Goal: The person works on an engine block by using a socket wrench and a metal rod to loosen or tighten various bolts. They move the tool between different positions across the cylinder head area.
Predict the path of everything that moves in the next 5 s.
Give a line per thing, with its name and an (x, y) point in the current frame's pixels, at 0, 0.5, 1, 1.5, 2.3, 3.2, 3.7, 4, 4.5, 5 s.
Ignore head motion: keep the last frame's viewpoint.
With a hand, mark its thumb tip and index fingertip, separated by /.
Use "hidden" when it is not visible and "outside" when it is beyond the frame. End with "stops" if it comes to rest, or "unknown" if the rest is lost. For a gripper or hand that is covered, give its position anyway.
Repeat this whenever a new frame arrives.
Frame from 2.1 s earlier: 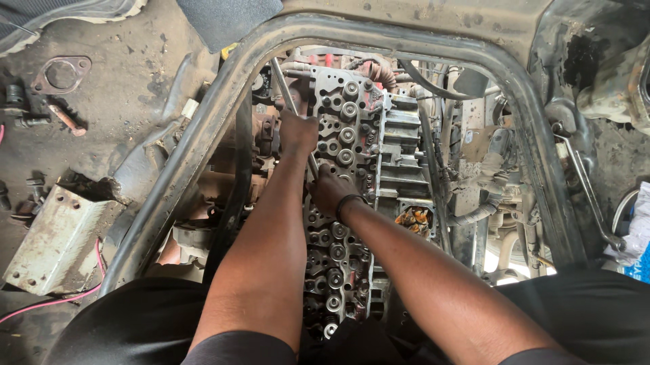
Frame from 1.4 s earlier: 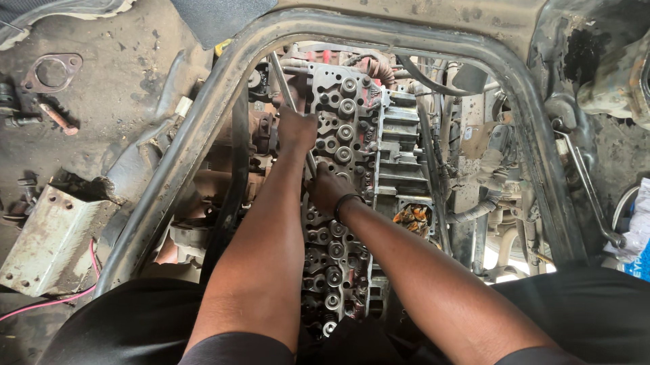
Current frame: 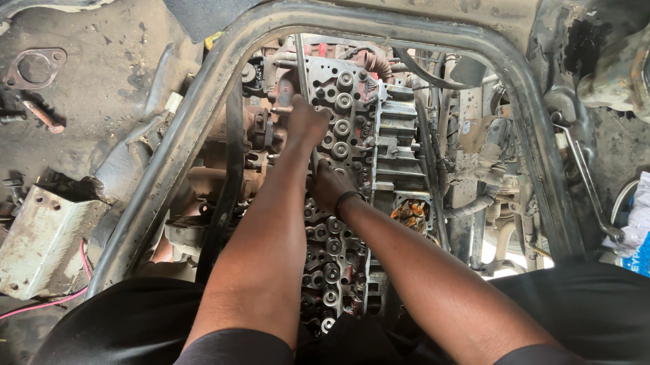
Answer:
long steel socket wrench bar: (307, 103) (312, 102) (303, 104) (328, 94) (331, 98) (315, 115) (304, 128) (303, 130) (297, 136) (296, 141)
left hand: (326, 111)/(302, 103) (331, 111)/(306, 101) (318, 104)/(316, 104) (333, 80)/(336, 82) (349, 105)/(351, 106) (337, 122)/(341, 125) (301, 101)/(305, 107) (303, 116)/(305, 118) (300, 124)/(304, 126) (293, 128)/(303, 134)
right hand: (306, 178)/(321, 171) (306, 178)/(321, 171) (303, 176)/(314, 174) (338, 164)/(346, 170) (375, 172)/(378, 167) (373, 184)/(376, 181) (362, 199)/(368, 198) (352, 209)/(357, 207) stops

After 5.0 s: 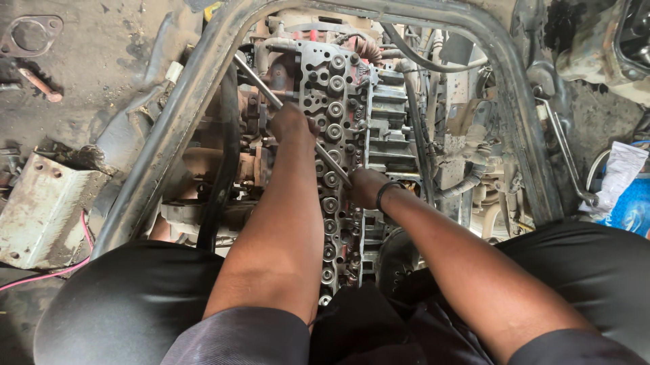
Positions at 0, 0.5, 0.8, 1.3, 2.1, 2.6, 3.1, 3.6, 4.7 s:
long steel socket wrench bar: (294, 121) (295, 118) (306, 106) (333, 94) (378, 98) (399, 100) (407, 99) (393, 99) (289, 110)
left hand: (290, 108)/(299, 114) (299, 111)/(304, 112) (316, 107)/(314, 111) (348, 112)/(328, 105) (368, 134)/(366, 113) (381, 146)/(383, 126) (389, 138)/(391, 130) (389, 119)/(390, 123) (293, 100)/(297, 109)
right hand: (347, 192)/(353, 191) (350, 193)/(355, 190) (348, 191)/(352, 193) (349, 189)/(348, 191) (348, 183)/(348, 190) (356, 177)/(355, 184) (356, 176)/(354, 179) (362, 170)/(359, 174) (348, 184)/(350, 186)

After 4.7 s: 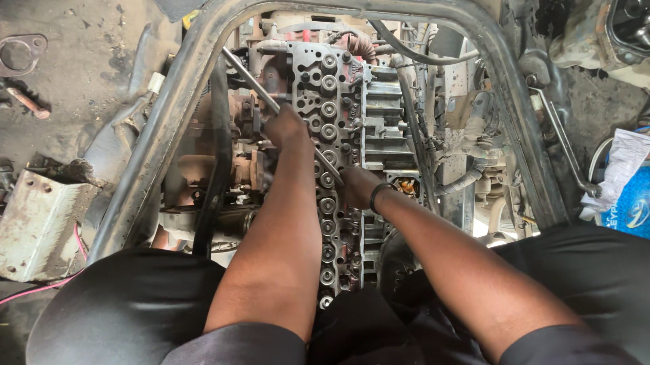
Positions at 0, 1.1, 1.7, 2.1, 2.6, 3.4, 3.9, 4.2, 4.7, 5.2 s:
long steel socket wrench bar: (283, 116) (306, 104) (334, 95) (336, 97) (336, 97) (336, 96) (338, 96) (338, 97) (341, 97) (360, 98)
left hand: (286, 106)/(292, 114) (327, 112)/(312, 105) (362, 112)/(318, 91) (364, 116)/(318, 93) (365, 116)/(319, 93) (365, 119)/(321, 92) (367, 118)/(321, 92) (368, 120)/(323, 91) (369, 120)/(326, 91) (380, 133)/(345, 93)

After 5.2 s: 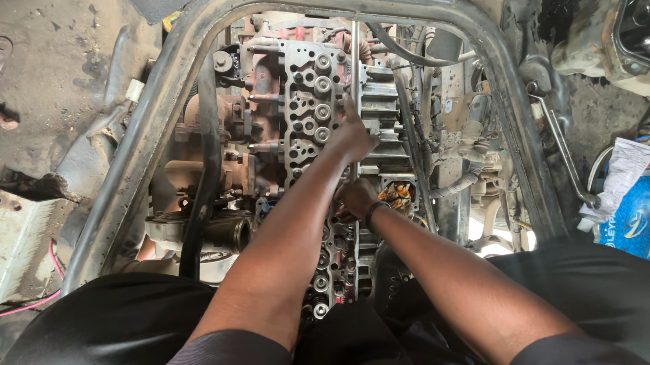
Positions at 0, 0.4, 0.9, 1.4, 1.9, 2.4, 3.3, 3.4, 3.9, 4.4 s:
long steel socket wrench bar: (354, 100) (354, 100) (364, 101) (381, 103) (387, 103) (380, 103) (350, 86) (336, 85) (301, 87) (292, 96)
left hand: (375, 138)/(338, 95) (376, 138)/(338, 96) (380, 146)/(350, 97) (388, 154)/(367, 102) (388, 157)/(373, 105) (382, 144)/(371, 112) (363, 99)/(359, 91) (351, 96)/(348, 90) (322, 95)/(322, 94) (315, 102)/(316, 106)
right hand: (339, 190)/(334, 197) (341, 191)/(336, 197) (340, 189)/(335, 198) (345, 183)/(338, 193) (342, 181)/(338, 195) (341, 191)/(336, 196) (372, 165)/(370, 171) (368, 162)/(367, 167) (356, 162)/(359, 165) (356, 169)/(358, 168)

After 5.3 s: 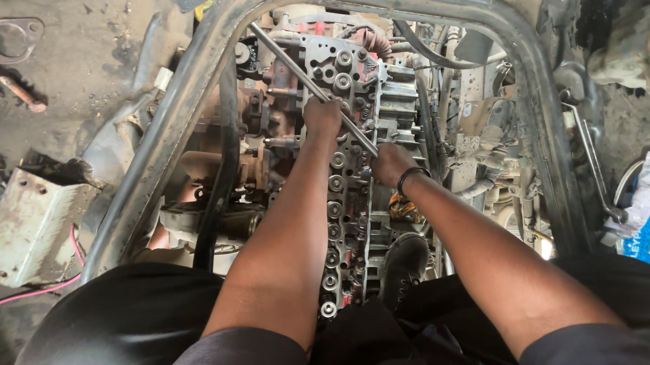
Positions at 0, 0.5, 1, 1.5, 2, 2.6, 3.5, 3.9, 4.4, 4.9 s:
long steel socket wrench bar: (315, 90) (349, 77) (372, 84) (401, 90) (417, 96) (414, 97) (323, 84) (323, 85) (330, 83) (364, 88)
left hand: (340, 100)/(338, 102) (365, 97)/(358, 90) (378, 117)/(361, 86) (388, 127)/(391, 99) (396, 131)/(403, 101) (405, 126)/(407, 109) (339, 86)/(338, 85) (338, 91)/(333, 93) (350, 102)/(327, 85) (375, 111)/(362, 94)
right hand: (372, 162)/(375, 165) (370, 164)/(371, 172) (366, 161)/(365, 169) (371, 153)/(366, 157) (371, 156)/(369, 163) (383, 148)/(378, 149) (373, 170)/(369, 169) (369, 170)/(365, 171) (378, 163)/(383, 166) (377, 168)/(370, 170)

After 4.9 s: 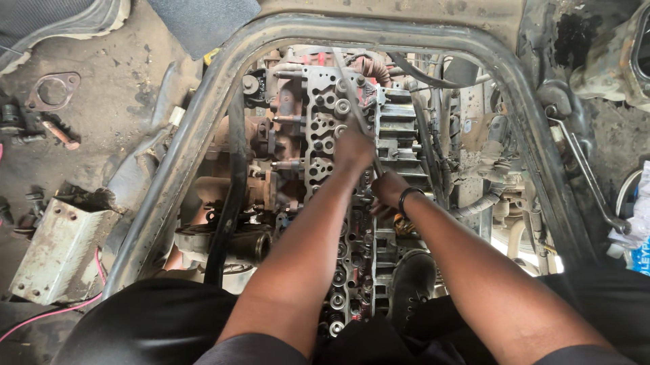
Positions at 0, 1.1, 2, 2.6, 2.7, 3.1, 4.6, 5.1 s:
long steel socket wrench bar: (357, 112) (400, 118) (399, 114) (404, 113) (400, 113) (389, 114) (321, 114) (317, 109)
left hand: (368, 133)/(355, 117) (393, 149)/(388, 120) (398, 148)/(397, 136) (403, 143)/(405, 135) (402, 138)/(404, 134) (397, 129)/(396, 126) (344, 130)/(329, 129) (348, 130)/(328, 131)
right hand: (376, 186)/(370, 188) (370, 171)/(366, 181) (373, 176)/(371, 183) (371, 181)/(370, 187) (379, 179)/(376, 186) (378, 180)/(378, 188) (364, 182)/(366, 185) (352, 169)/(363, 175)

